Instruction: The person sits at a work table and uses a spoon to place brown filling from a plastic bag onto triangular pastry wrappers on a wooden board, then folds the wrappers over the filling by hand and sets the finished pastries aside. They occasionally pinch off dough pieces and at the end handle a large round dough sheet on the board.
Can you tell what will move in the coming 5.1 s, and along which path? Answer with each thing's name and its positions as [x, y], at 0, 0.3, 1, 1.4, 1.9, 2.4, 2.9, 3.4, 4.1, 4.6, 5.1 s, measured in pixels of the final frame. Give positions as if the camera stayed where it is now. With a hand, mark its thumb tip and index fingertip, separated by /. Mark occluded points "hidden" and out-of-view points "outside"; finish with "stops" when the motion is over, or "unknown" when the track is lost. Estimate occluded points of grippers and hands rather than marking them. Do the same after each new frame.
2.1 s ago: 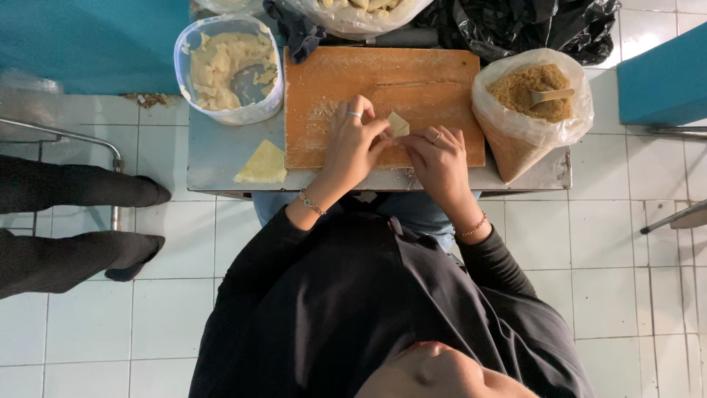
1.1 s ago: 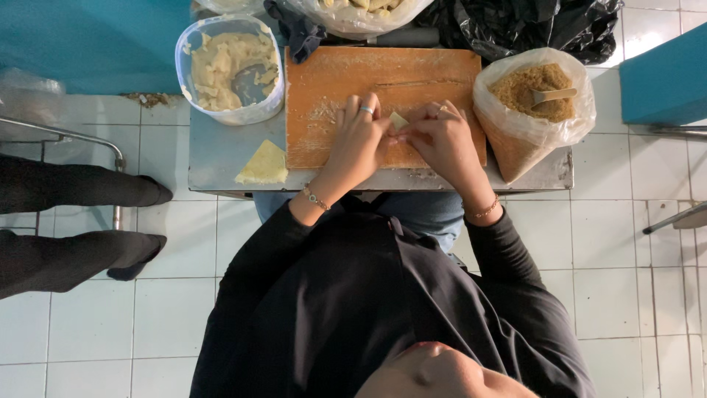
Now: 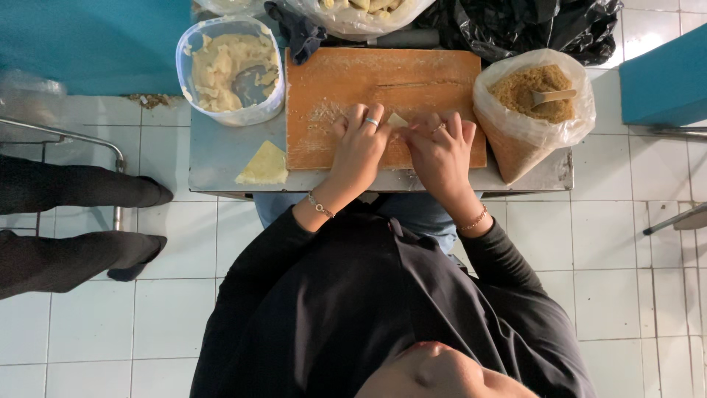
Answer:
small rolled pastry: [397, 123] [395, 122] [394, 120] [394, 119] [389, 115] [384, 111] [380, 100] hidden hidden hidden hidden
triangular pastry wrapper: [264, 166] [264, 166] [264, 166] [264, 166] [264, 166] [264, 166] [264, 166] [274, 161] [310, 143] [369, 134] [371, 135]
triangular pastry wrapper: hidden hidden hidden hidden hidden hidden hidden hidden [314, 143] [371, 135] [372, 136]
left hand: [383, 139]/[386, 130] [389, 134]/[388, 129] [387, 134]/[392, 125] [380, 145]/[390, 119] [382, 143]/[384, 108] [373, 132]/[372, 98] [250, 162]/[246, 146] [276, 167]/[262, 151] [314, 148]/[302, 130] [373, 152]/[372, 114] [372, 153]/[369, 117]
right hand: [406, 139]/[401, 132] [405, 138]/[402, 131] [406, 136]/[403, 126] [409, 128]/[400, 117] [409, 135]/[394, 109] [406, 127]/[391, 102] [391, 106]/[387, 93] outside [336, 175]/[336, 159] [378, 152]/[379, 135] [381, 150]/[380, 135]

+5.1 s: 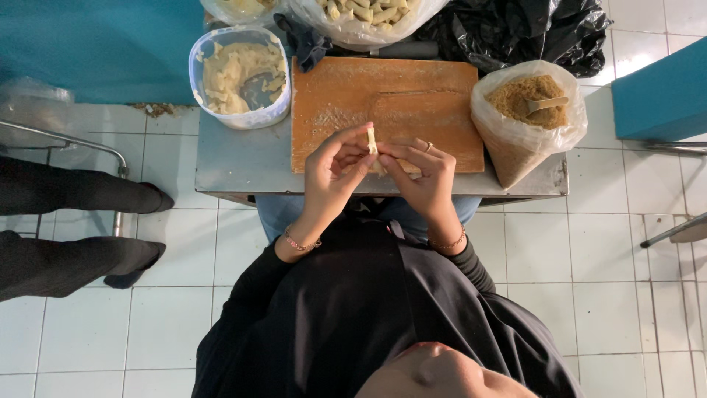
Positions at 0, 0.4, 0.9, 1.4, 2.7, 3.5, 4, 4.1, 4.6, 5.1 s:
triangular pastry wrapper: [372, 140] [376, 142] [362, 156] [368, 159] [349, 132] stops
triangular pastry wrapper: [373, 142] [380, 143] [389, 154] [486, 101] [433, 131] stops
plastic tub of pale dough paste: [240, 75] [240, 75] [240, 75] [240, 75] [240, 75] [246, 75] [253, 83] stops
left hand: [373, 159]/[371, 125] [379, 162]/[379, 128] [357, 149]/[364, 123] [359, 144]/[369, 136] [214, 99]/[182, 79] [247, 129]/[190, 73] [258, 142]/[202, 87] stops
right hand: [382, 156]/[381, 142] [386, 155]/[389, 148] [402, 149]/[398, 152] [494, 107]/[492, 108] [378, 147]/[394, 110] [352, 155]/[348, 130] [287, 131]/[269, 118] [285, 128]/[269, 118] [283, 126]/[268, 115] [287, 116]/[261, 95]

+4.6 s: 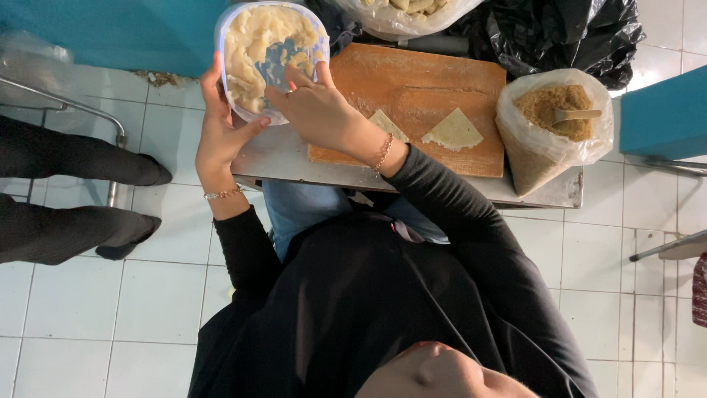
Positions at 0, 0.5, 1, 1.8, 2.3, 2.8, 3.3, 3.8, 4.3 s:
left hand: [272, 125]/[218, 59] [273, 123]/[218, 58] [275, 124]/[220, 59] [277, 124]/[222, 58] [276, 122]/[220, 58] [275, 122]/[218, 57] [278, 121]/[223, 57] [277, 122]/[221, 58] [270, 106]/[216, 49]
right hand: [296, 110]/[282, 97] [301, 101]/[277, 75] [302, 101]/[282, 77] [347, 96]/[318, 74] [360, 95]/[335, 77] [305, 109]/[278, 79] [289, 108]/[272, 67] [274, 113]/[273, 81] [358, 90]/[347, 66]

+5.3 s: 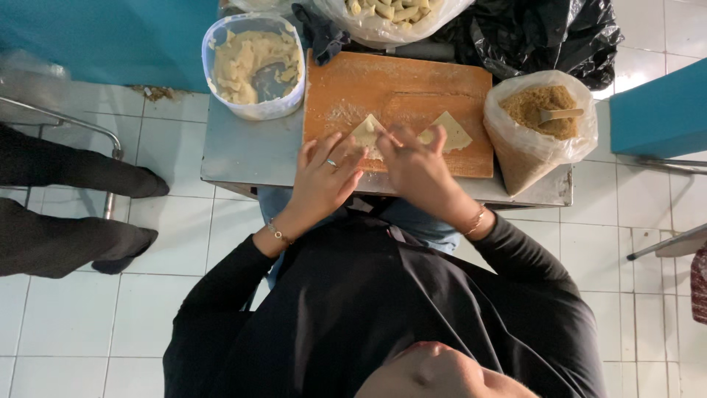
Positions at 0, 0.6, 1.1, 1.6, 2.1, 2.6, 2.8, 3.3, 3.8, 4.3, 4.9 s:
left hand: [360, 173]/[365, 149] [361, 172]/[366, 152] [361, 172]/[366, 150] [386, 178]/[382, 150] [437, 182]/[436, 148] [436, 182]/[439, 146] [436, 183]/[437, 147] [437, 182]/[440, 146] [437, 182]/[439, 146] [436, 181]/[447, 150] [436, 182]/[450, 151]
right hand: [390, 155]/[380, 135] [393, 150]/[366, 126] [398, 142]/[388, 131] [461, 146]/[472, 96] [458, 153]/[463, 124] [447, 153]/[456, 134] [445, 151]/[447, 117] [458, 149]/[471, 132] [464, 151]/[474, 140] [443, 157]/[449, 134] [452, 164]/[459, 136]

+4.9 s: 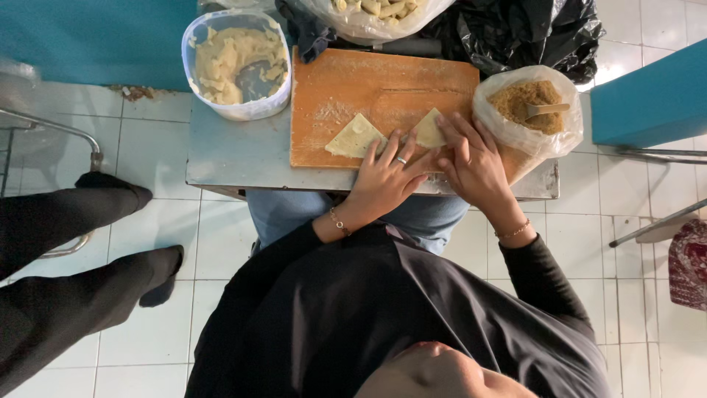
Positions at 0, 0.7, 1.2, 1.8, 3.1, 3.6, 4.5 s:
left hand: [425, 178]/[439, 147] [424, 178]/[433, 148] [421, 179]/[435, 146] [422, 180]/[434, 148] [377, 180]/[382, 163] [344, 173]/[350, 151] [346, 175]/[351, 155]
right hand: [441, 160]/[447, 131] [436, 161]/[438, 129] [436, 160]/[439, 128] [435, 166]/[453, 133] [416, 163]/[430, 151] [350, 177]/[359, 152] [361, 182]/[379, 153]

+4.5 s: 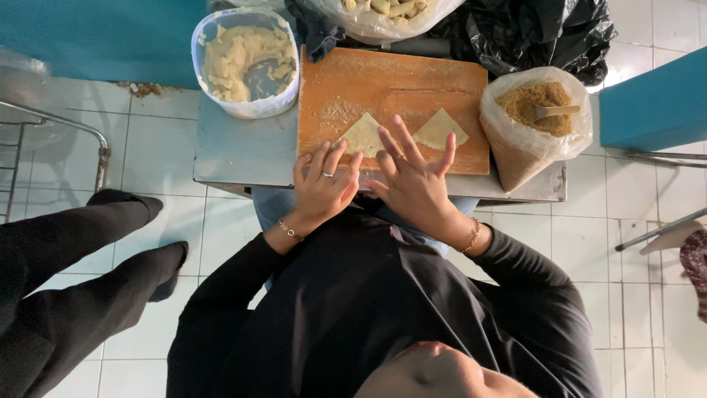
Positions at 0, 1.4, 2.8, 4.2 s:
left hand: [351, 174]/[357, 154] [354, 173]/[345, 155] stops
right hand: [366, 182]/[385, 153] [364, 179]/[353, 154] [366, 181]/[377, 159] [345, 101]/[346, 83]

